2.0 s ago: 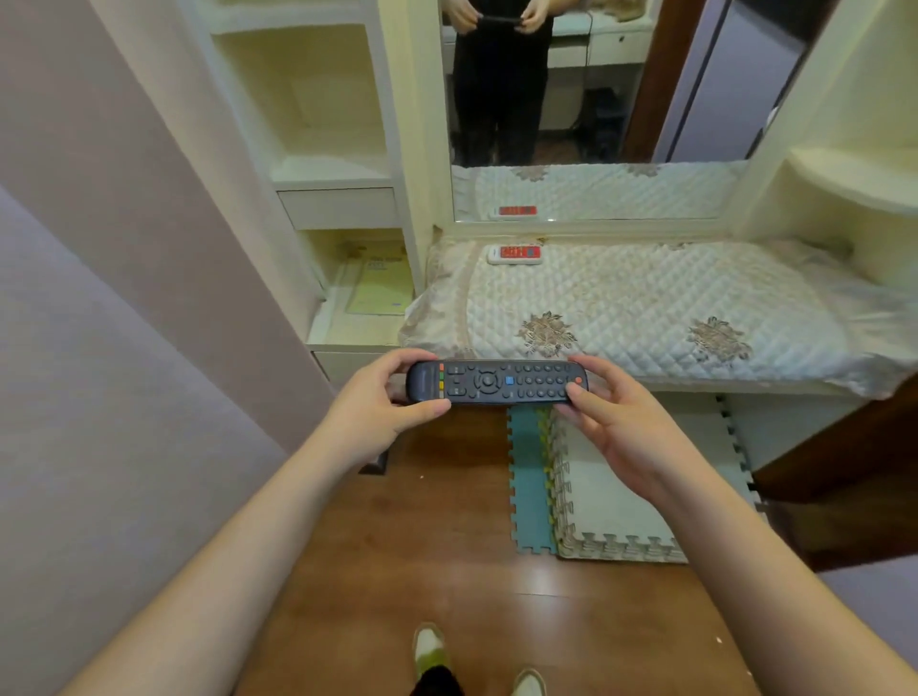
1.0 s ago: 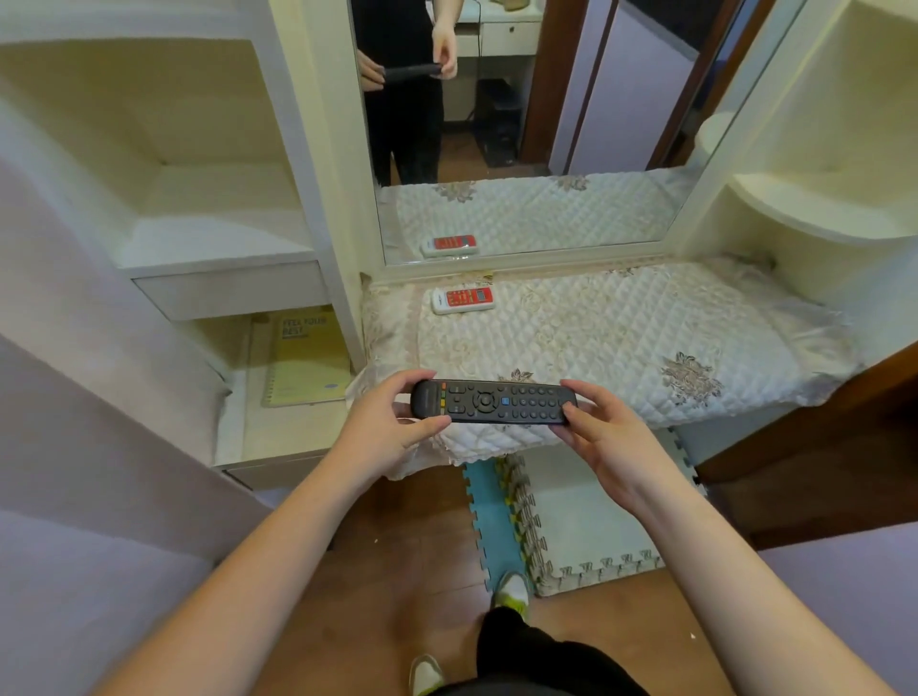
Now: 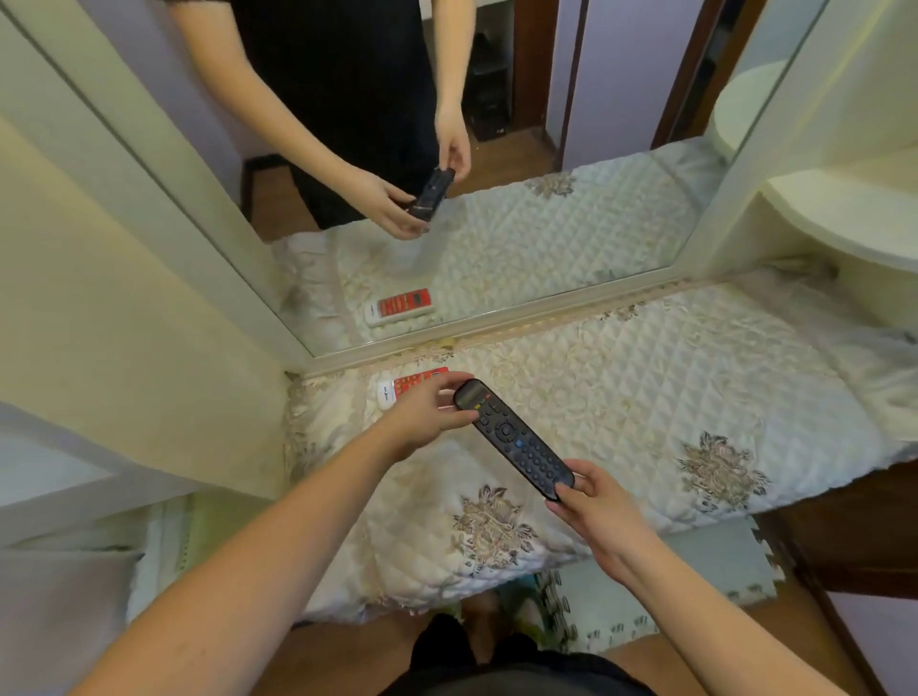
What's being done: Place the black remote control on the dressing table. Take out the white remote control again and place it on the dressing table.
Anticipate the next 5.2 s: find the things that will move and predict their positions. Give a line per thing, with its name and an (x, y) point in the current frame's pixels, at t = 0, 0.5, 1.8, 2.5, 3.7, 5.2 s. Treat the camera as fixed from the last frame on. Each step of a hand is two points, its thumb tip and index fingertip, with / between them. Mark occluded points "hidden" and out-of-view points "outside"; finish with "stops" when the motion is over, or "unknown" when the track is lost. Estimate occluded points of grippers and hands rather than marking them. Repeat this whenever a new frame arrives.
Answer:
left hand: (474, 416)/(474, 383) (491, 378)/(496, 369) (488, 407)/(486, 380) (451, 495)/(434, 444) outside unknown
right hand: (556, 485)/(556, 470) (551, 488)/(542, 471) (545, 457)/(536, 463) (506, 492)/(516, 457) outside unknown

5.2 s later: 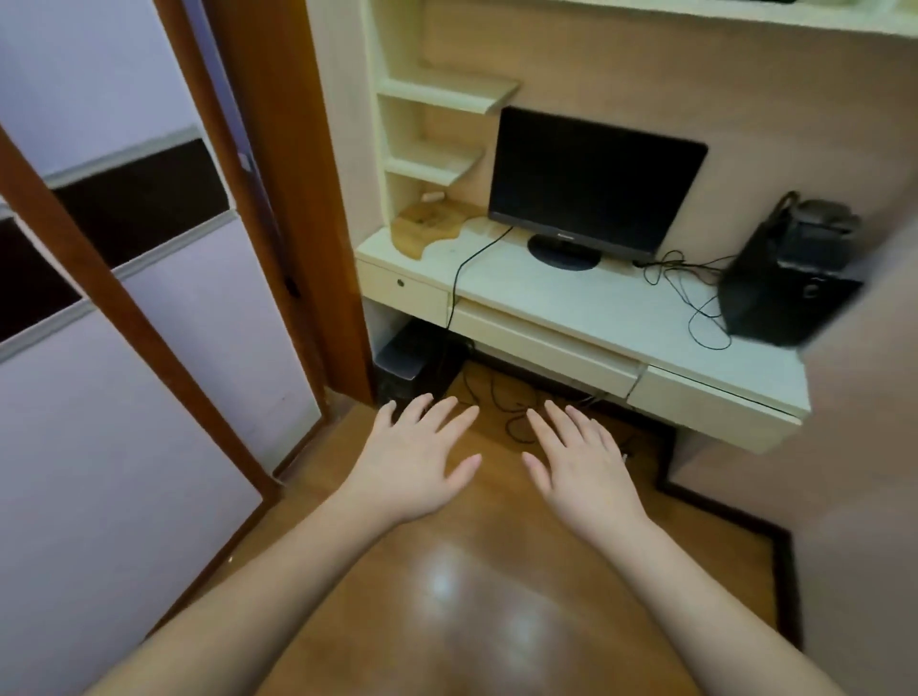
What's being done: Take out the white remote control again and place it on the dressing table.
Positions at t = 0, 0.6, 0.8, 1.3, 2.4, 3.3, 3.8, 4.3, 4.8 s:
left hand: (482, 448)/(479, 398) (738, 304)/(738, 262) (796, 258)/(794, 223) (832, 128)/(841, 99) outside outside outside outside outside
right hand: (525, 449)/(531, 406) (783, 328)/(785, 299) (826, 288)/(841, 254) (856, 149)/(872, 116) outside outside outside outside outside

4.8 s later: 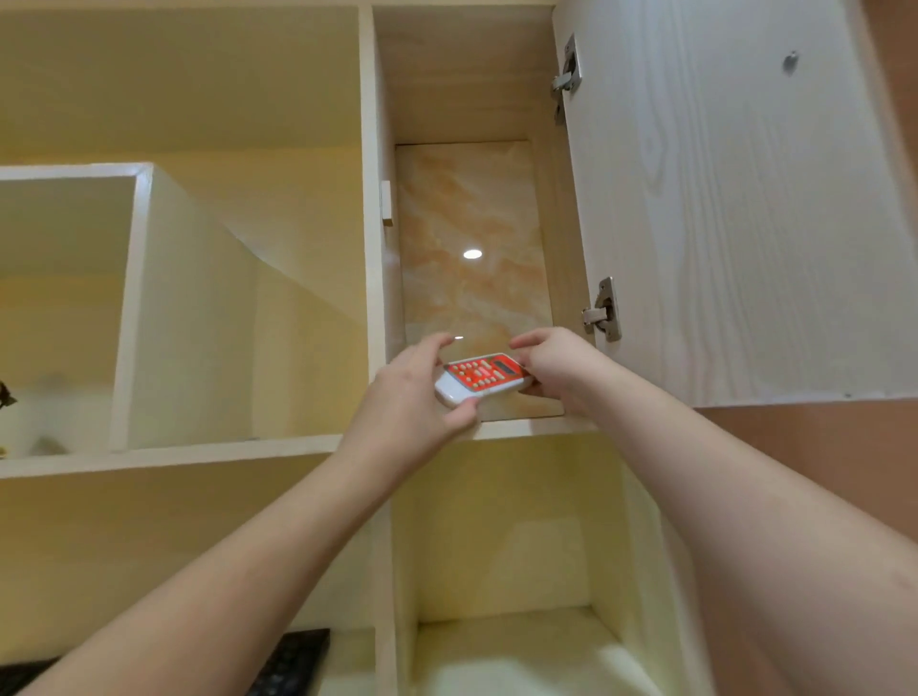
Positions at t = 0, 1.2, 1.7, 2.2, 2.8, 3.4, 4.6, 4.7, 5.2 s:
white remote control with red keypad: (482, 377) outside hidden hidden hidden hidden hidden hidden hidden
left hand: (475, 401)/(456, 334) outside unknown
right hand: (523, 357)/(506, 348) outside unknown

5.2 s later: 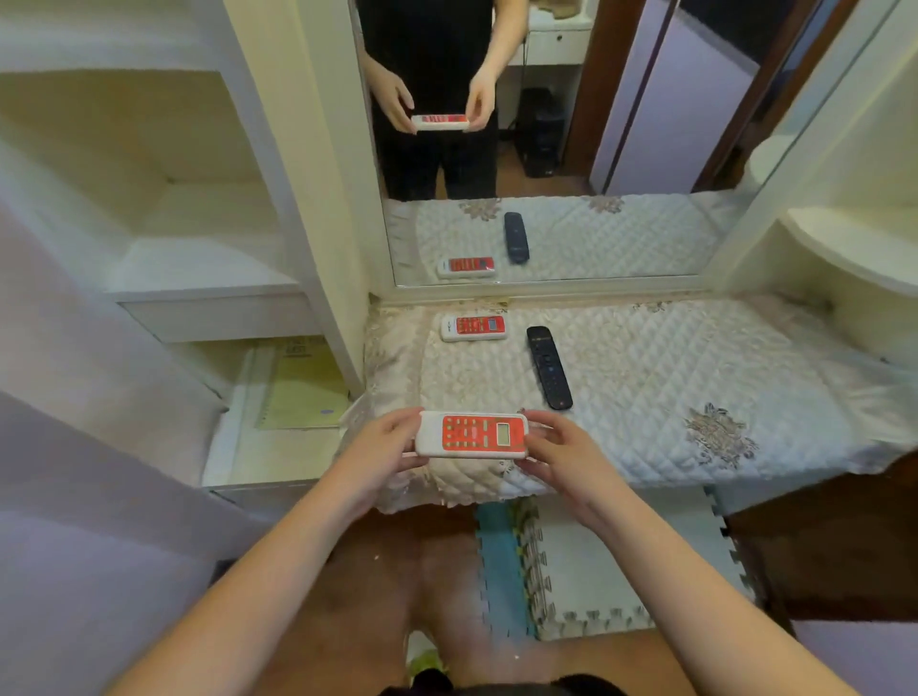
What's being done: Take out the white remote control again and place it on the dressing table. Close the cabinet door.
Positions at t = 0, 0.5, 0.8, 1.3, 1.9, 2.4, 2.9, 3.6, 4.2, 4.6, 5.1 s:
white remote control with red keypad: (472, 433) (483, 400) (486, 385) (488, 385) (485, 385) (485, 385) (485, 385) hidden hidden hidden hidden
left hand: (419, 413)/(431, 410) (438, 387)/(442, 382) (450, 374)/(455, 371) (456, 379)/(450, 374) (448, 389)/(438, 383) (420, 414)/(397, 397) (351, 497)/(309, 477) outside unknown
right hand: (517, 431)/(516, 416) (523, 400)/(514, 389) (520, 379)/(518, 375) (522, 378)/(524, 376) (518, 370)/(517, 370) (486, 391)/(483, 374) (416, 447)/(408, 423) outside outside unknown

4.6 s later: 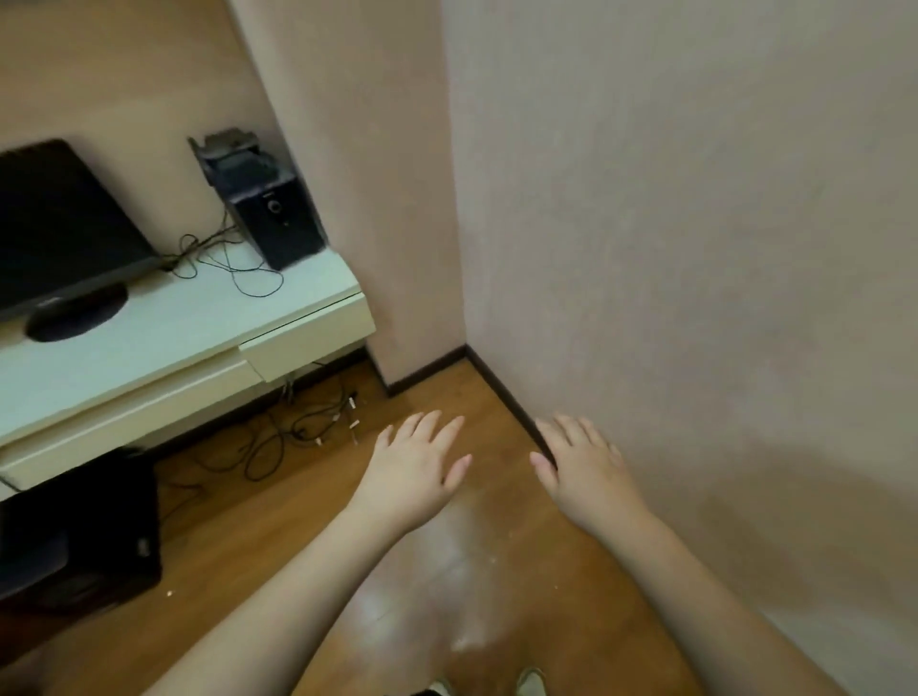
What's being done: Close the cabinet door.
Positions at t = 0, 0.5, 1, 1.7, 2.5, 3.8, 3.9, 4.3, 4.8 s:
left hand: (471, 451)/(460, 409) (290, 319)/(282, 277) (142, 173)/(142, 141) outside outside outside outside outside outside
right hand: (534, 450)/(539, 415) (354, 326)/(355, 293) (209, 162)/(210, 126) outside outside outside outside outside outside

